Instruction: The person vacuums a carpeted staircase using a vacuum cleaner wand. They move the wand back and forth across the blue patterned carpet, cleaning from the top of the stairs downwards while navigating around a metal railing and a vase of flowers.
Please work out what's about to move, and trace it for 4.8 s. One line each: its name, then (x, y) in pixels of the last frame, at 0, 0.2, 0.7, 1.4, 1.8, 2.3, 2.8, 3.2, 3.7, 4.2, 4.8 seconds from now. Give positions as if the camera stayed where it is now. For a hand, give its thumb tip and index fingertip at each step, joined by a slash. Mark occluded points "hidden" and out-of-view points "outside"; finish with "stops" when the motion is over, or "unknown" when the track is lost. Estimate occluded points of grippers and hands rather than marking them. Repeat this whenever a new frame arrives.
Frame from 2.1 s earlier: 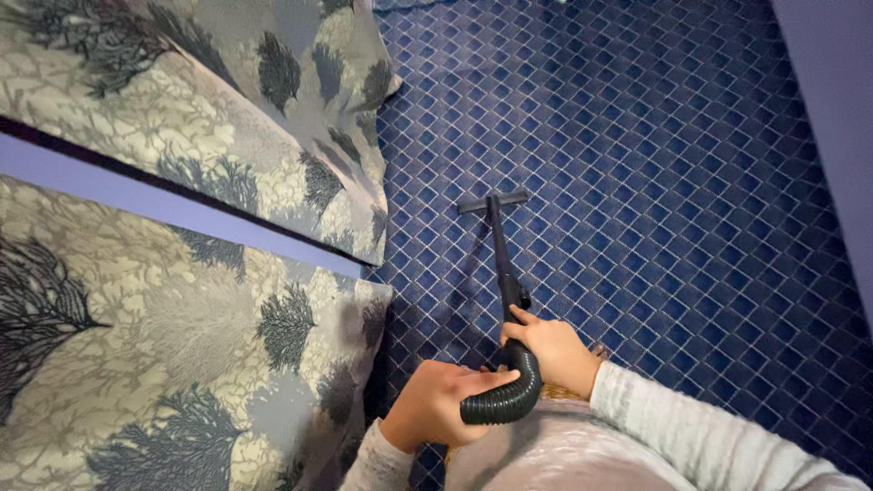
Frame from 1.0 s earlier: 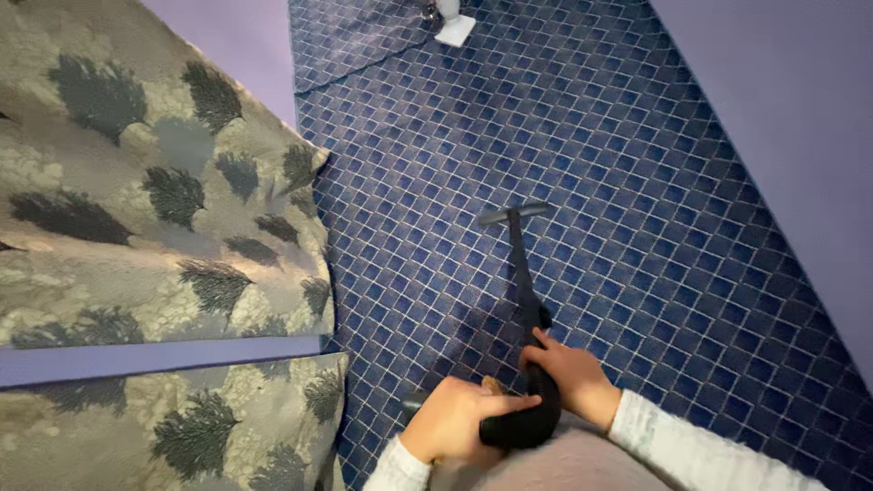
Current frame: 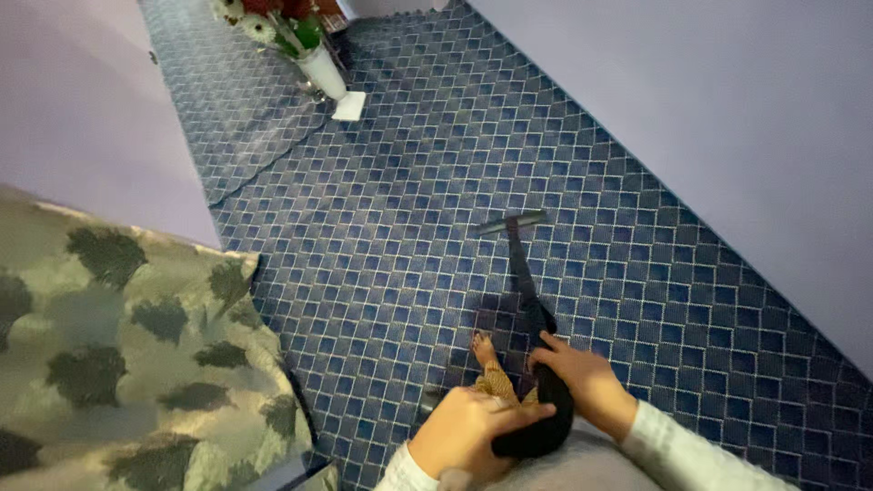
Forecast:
black vacuum wand with hose: (532, 308) (522, 272) (491, 230) (502, 161) (527, 127) (506, 110) (454, 114) (415, 129) (430, 109) (479, 54) (467, 25)
left hand: (514, 458)/(544, 414) (508, 408)/(536, 363) (458, 345)/(485, 305) (484, 252)/(508, 218) (532, 213)/(551, 172) (519, 191)/(537, 157) (477, 186)/(474, 153) (431, 208)/(433, 170) (427, 177)/(444, 145) (489, 102)/(506, 77) (493, 58)/(497, 35)
right hand: (553, 382)/(532, 362) (535, 342)/(525, 327) (504, 306)/(493, 290) (520, 229)/(504, 218) (543, 201)/(533, 191) (525, 169)/(514, 161) (480, 175)/(465, 170) (442, 184)/(431, 184) (454, 166)/(443, 166) (500, 111)/(490, 107) (490, 83)/(481, 84)

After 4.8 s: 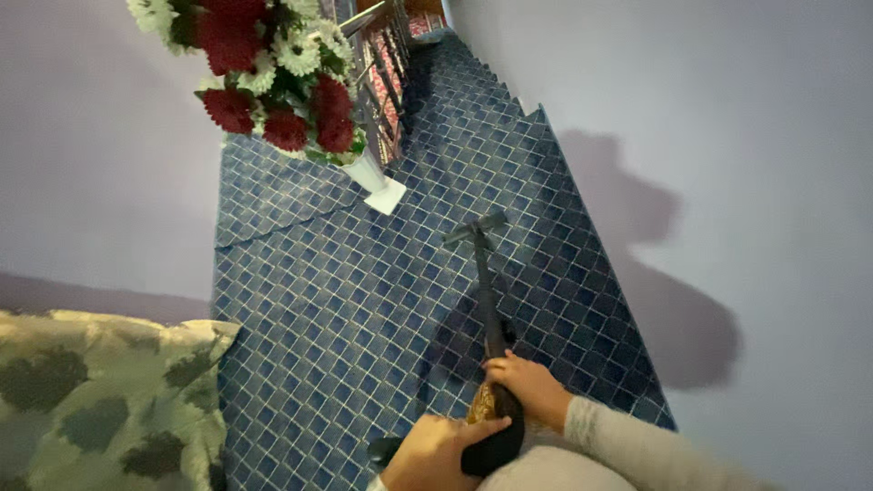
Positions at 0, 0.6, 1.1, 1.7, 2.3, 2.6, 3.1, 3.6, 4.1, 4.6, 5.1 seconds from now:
black vacuum wand with hose: (492, 325) (460, 236) (462, 210) (480, 210) (507, 262) (487, 306) (418, 340) (351, 378) (327, 375) (293, 337) (234, 275)
left hand: (485, 475)/(507, 424) (458, 343)/(470, 307) (450, 315)/(461, 276) (474, 305)/(487, 264) (516, 359)/(535, 336) (510, 436)/(520, 400) (454, 468)/(457, 431) outside/(400, 452) (379, 485)/(371, 445) (353, 443)/(325, 401) (287, 353)/(263, 314)
right hand: (501, 386)/(491, 380) (474, 305)/(466, 302) (475, 274)/(464, 268) (500, 272)/(477, 245) (531, 317)/(511, 305) (516, 362)/(495, 356) (462, 404)/(439, 389) (390, 424)/(373, 417) (372, 421)/(359, 415) (342, 377)/(329, 377) (277, 305)/(268, 309)

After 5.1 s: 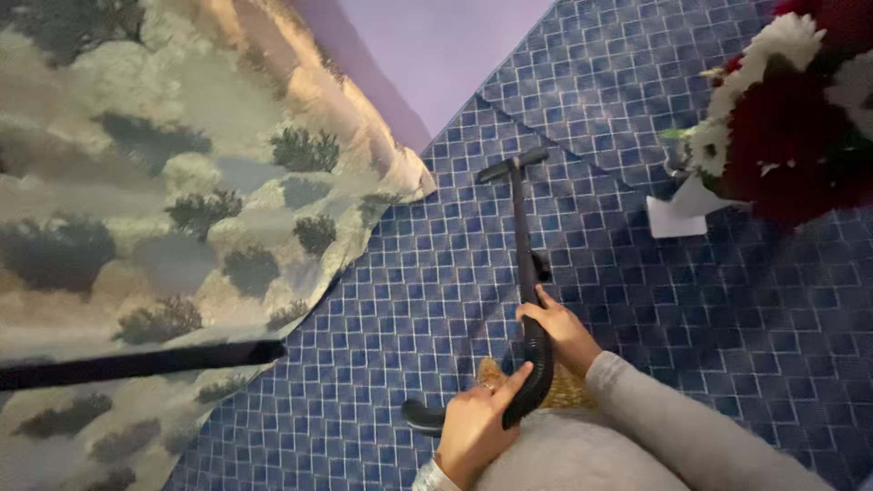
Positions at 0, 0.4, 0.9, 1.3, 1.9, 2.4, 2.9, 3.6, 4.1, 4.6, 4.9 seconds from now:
black vacuum wand with hose: (525, 265) (546, 186) (530, 135) (533, 109) (569, 22) outside outside outside outside outside outside
left hand: (513, 424)/(527, 366) (503, 337)/(524, 291) (457, 223)/(485, 191) (456, 187)/(490, 160) (492, 98)/(524, 60) (489, 37)/(528, 6) outside outside outside outside outside
right hand: (528, 326)/(518, 321) (539, 258)/(530, 243) (508, 202)/(504, 185) (508, 180)/(502, 166) (531, 105)/(530, 85) (536, 53)/(534, 33) outside outside outside outside outside

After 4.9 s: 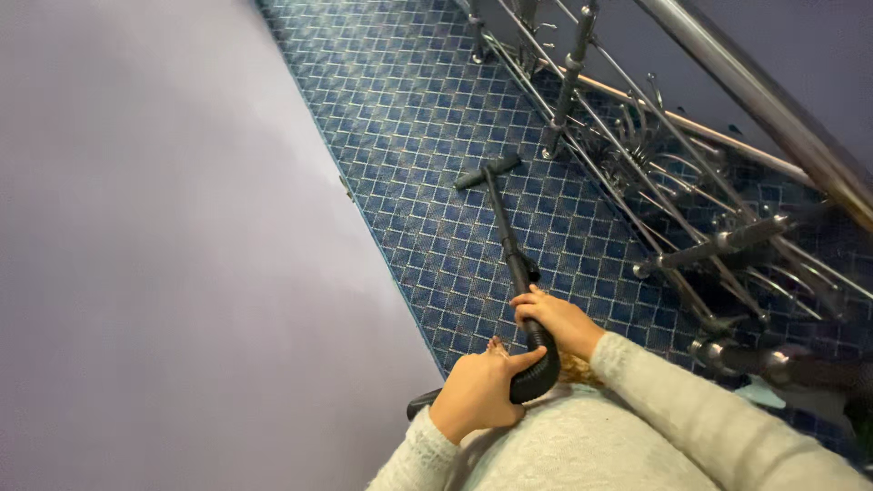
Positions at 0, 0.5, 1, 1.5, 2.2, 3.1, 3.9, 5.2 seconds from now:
black vacuum wand with hose: (517, 267) (497, 226) (483, 149) (458, 94) (375, 53) (440, 156) (487, 216) (465, 127)
left hand: (514, 406)/(543, 345) (466, 345)/(512, 299) (411, 228)/(468, 207) (353, 129)/(417, 135) (258, 23)/(278, 45) (328, 46)/(357, 85) (381, 100)/(408, 149) outside/(411, 47)
right hand: (532, 324)/(523, 324) (504, 284)/(496, 283) (469, 230)/(460, 218) (435, 170)/(423, 157) (332, 112)/(327, 99) (386, 163)/(398, 146) (426, 196)/(434, 187) (431, 99)/(439, 93)

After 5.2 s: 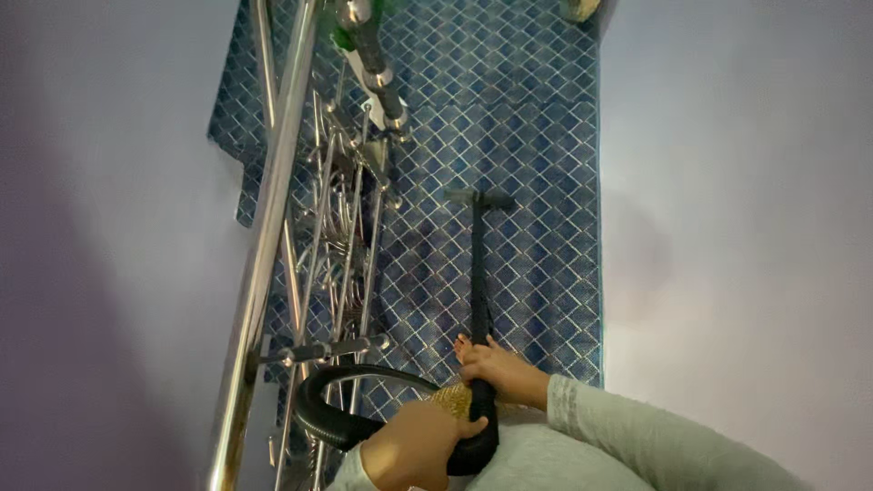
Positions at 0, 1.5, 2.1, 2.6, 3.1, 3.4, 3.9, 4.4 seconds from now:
black vacuum wand with hose: (479, 308) (452, 369) (388, 390) (407, 404) (468, 480) (474, 486) outside outside
left hand: (437, 481)/(484, 424) outside/(419, 477) outside outside outside outside outside outside
right hand: (485, 393)/(473, 389) (447, 447)/(425, 432) (409, 467)/(390, 464) (430, 468)/(405, 432) outside outside outside outside

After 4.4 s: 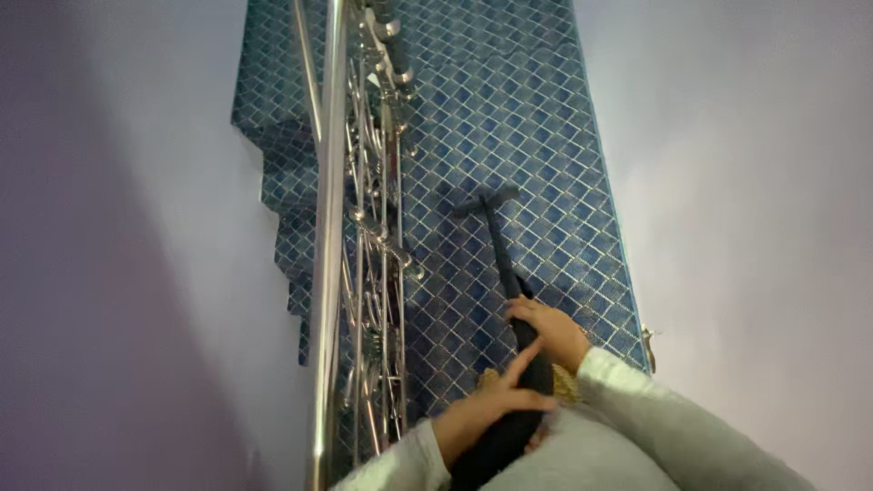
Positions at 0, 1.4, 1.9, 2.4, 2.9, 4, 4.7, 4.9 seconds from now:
black vacuum wand with hose: (510, 284) (597, 412) (565, 459) outside outside outside outside outside
left hand: (548, 404)/(542, 347) outside outside outside outside outside outside outside
right hand: (524, 337)/(510, 315) outside/(591, 452) outside outside outside outside outside outside

